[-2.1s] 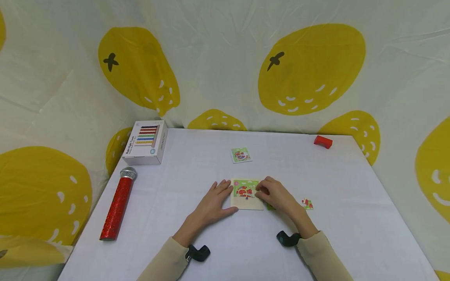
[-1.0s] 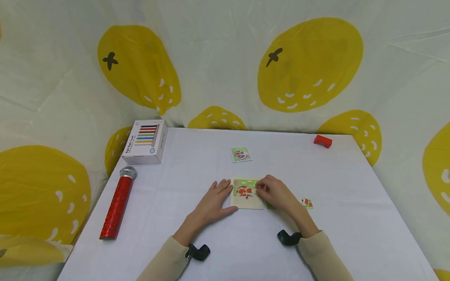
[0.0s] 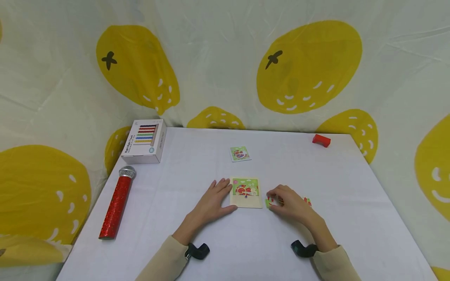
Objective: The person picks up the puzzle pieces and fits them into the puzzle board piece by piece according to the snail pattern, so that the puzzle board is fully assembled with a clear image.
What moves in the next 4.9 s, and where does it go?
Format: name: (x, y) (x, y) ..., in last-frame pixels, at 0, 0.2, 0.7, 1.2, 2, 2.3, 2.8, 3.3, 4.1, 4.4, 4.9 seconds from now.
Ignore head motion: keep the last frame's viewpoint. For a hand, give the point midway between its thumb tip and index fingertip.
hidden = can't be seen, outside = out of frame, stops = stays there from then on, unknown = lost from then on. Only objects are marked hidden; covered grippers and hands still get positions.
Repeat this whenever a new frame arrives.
green corner puzzle piece: (269, 204) (269, 204) (270, 203) (259, 199) (238, 198) stops
right hand: (274, 203) (274, 203) (274, 200) (264, 195) (243, 195) (241, 196) (241, 198) (244, 196) (269, 197) (280, 199) (291, 203)

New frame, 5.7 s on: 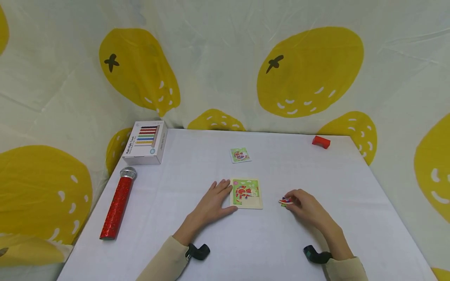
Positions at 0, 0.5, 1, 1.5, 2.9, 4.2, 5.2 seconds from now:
red and purple striped puzzle piece: (285, 202) (279, 196) (262, 193) (247, 196) stops
right hand: (292, 204) (288, 197) (271, 194) (257, 198) (260, 198) (307, 202) (309, 197)

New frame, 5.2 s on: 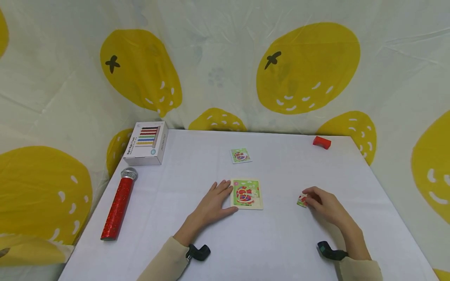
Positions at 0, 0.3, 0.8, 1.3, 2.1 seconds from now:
red and green corner puzzle piece: (302, 201) (293, 195) (272, 193) (257, 199) (256, 200)
right hand: (310, 198) (301, 193) (279, 191) (263, 197) (260, 202)

